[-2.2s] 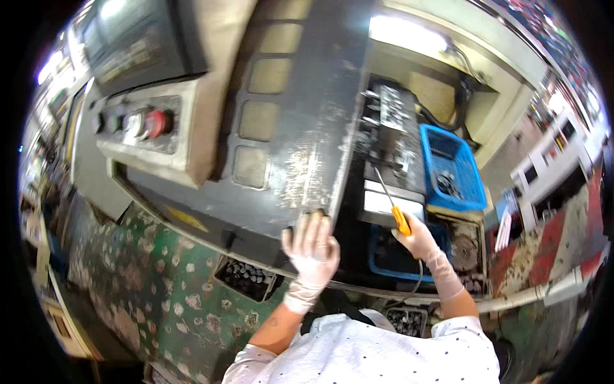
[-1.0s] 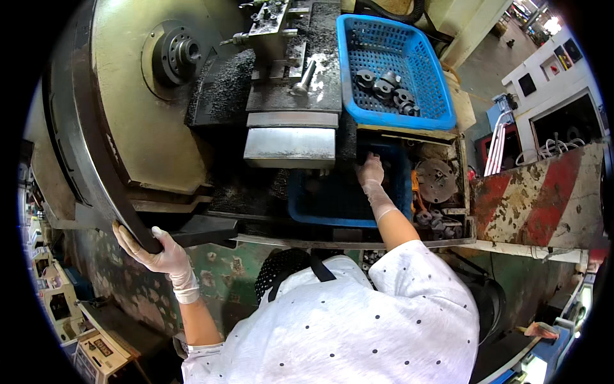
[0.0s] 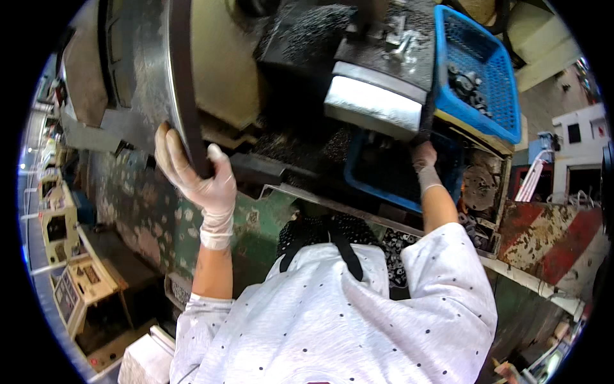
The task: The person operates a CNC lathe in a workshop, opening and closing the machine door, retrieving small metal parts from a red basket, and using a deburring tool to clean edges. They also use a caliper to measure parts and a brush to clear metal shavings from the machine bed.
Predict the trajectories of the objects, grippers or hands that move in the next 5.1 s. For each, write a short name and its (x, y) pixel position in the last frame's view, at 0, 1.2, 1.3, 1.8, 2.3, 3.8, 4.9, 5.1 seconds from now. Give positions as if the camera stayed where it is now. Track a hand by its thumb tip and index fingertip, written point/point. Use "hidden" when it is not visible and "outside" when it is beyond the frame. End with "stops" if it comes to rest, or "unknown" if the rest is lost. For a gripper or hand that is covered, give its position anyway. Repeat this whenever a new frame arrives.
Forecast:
dark gray sliding lathe door: (149, 62) (152, 55) (149, 53) (156, 39) outside (189, 1) (194, 3) (192, 4)
round dark metal workpiece: hidden (378, 163) (374, 165) (345, 143) outside stops
left hand: (208, 147)/(171, 130) (205, 151)/(171, 136) (205, 150)/(170, 135) (210, 155)/(177, 138) (218, 162)/(192, 150) (231, 176)/(211, 164) (231, 179)/(205, 166) (232, 178)/(206, 166)
right hand: (409, 143)/(415, 146) (393, 160)/(376, 158) (389, 161)/(371, 157) (367, 132)/(334, 130) outside (291, 1)/outside outside outside

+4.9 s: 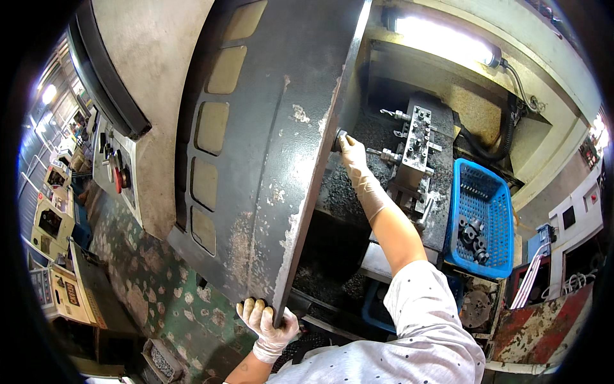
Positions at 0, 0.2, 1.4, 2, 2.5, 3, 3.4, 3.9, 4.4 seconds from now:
dark gray sliding lathe door: (264, 144) (262, 145) (267, 146) (264, 151) (263, 148) (264, 146) (258, 149) stops
left hand: (276, 313)/(265, 306) (278, 313)/(265, 307) (282, 314)/(268, 309) (282, 320)/(267, 313) (281, 313)/(269, 306) (292, 323)/(268, 311) (290, 317)/(262, 302) (280, 317)/(261, 305) (278, 318)/(256, 304)
right hand: (340, 137)/(340, 139) (341, 130)/(343, 139) (341, 132)/(347, 132) (339, 139)/(348, 132) (305, 159)/(319, 150) (307, 153)/(345, 141) (329, 166)/(349, 147) (330, 159)/(350, 140) (336, 153)/(349, 140)

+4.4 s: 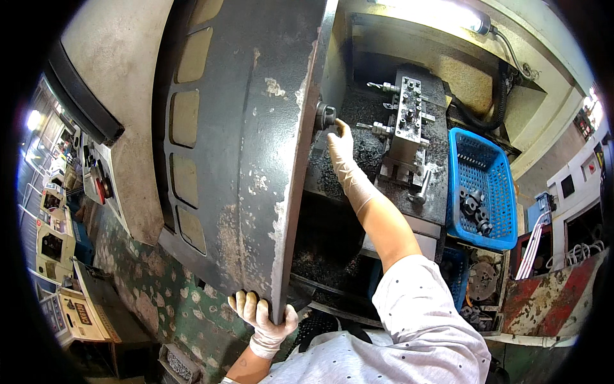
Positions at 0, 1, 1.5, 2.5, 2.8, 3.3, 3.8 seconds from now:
dark gray sliding lathe door: (235, 139) (235, 139) (248, 139) (251, 148) stops
left hand: (283, 310)/(258, 299) (284, 309)/(258, 298) (293, 305)/(273, 300) (111, 184)/(103, 161) (106, 184)/(107, 156) (104, 204)/(93, 179) (85, 186)/(81, 161)
right hand: (325, 132)/(338, 118) (325, 120)/(336, 107) (329, 120)/(336, 115) (336, 129)/(342, 123) (333, 130)/(339, 123) (323, 133)/(328, 126) (300, 262)/(294, 248)

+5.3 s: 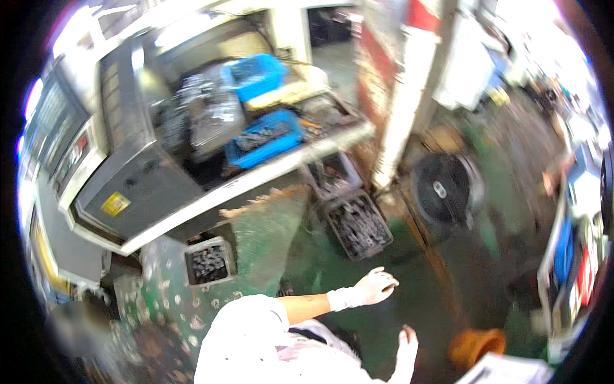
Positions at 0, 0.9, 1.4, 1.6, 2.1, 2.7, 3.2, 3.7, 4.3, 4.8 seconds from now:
blue sliding lathe door: hidden (590, 157) (590, 157) (590, 157) (590, 157) (596, 166) (596, 171) (597, 173) (597, 166) (596, 166)
metal ratchet handle part: hidden hidden hidden hidden hidden hidden hidden (592, 227) (550, 304) hidden
left hand: (392, 291)/(396, 285) (492, 240)/(497, 231) (531, 170)/(534, 163) (542, 156)/(545, 150) (570, 169)/(575, 160) (569, 165)/(574, 160) (567, 166)/(570, 161) (570, 166)/(571, 159) (570, 156)/(573, 150) unknown
right hand: (400, 331)/(403, 325) (503, 272)/(501, 271) (533, 209)/(531, 210) (540, 184)/(538, 185) (563, 201)/(563, 202) (588, 222)/(588, 225) (589, 227)/(588, 232) (593, 223)/(593, 225) (549, 297)/(550, 309) (525, 301)/(523, 308)

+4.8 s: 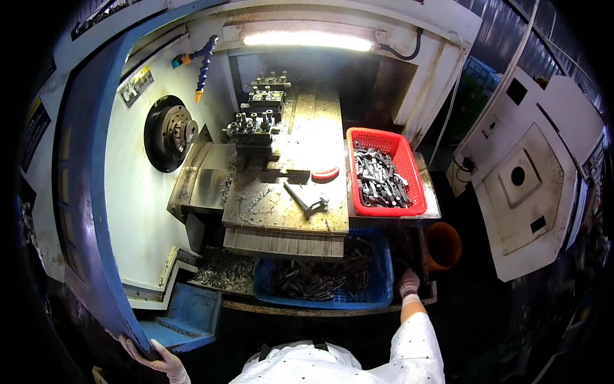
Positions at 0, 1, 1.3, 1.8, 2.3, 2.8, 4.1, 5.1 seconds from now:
blue sliding lathe door: (92, 201) (95, 222) (98, 221) (101, 229) (101, 227) (98, 223) (82, 154) (101, 287)
dark green air blow gun: hidden (198, 175) hidden hidden hidden (202, 154) (406, 264) hidden
right hand: (406, 269)/(411, 264) (198, 172)/(190, 183) (205, 163)/(196, 172) (222, 164)/(215, 171) (220, 157)/(215, 162) (198, 158)/(186, 169) (408, 199)/(415, 195) (330, 328)/(322, 325)

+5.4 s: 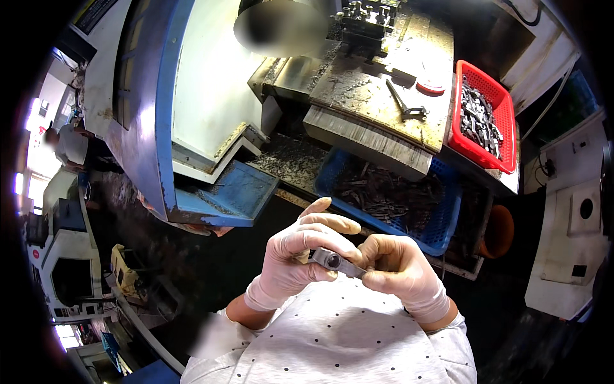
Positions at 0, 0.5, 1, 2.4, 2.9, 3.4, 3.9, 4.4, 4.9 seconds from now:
metal ratchet handle part: (341, 263) (317, 281) (314, 295) (330, 276) (381, 219) (384, 204) (395, 205) (338, 217) (333, 227)
left hand: (337, 290)/(348, 254) (321, 307)/(318, 270) (325, 318)/(308, 285) (336, 293)/(331, 259) (373, 208)/(372, 198) (380, 204)/(382, 192) (391, 191)/(400, 198) (334, 204)/(343, 208) (335, 222)/(342, 216)
right hand: (366, 276)/(359, 267) (345, 288)/(334, 280) (339, 295)/(325, 291) (351, 277)/(356, 266) (375, 226)/(381, 217) (391, 221)/(391, 213) (409, 214)/(412, 207) (479, 131)/(484, 136) (401, 234)/(400, 235)

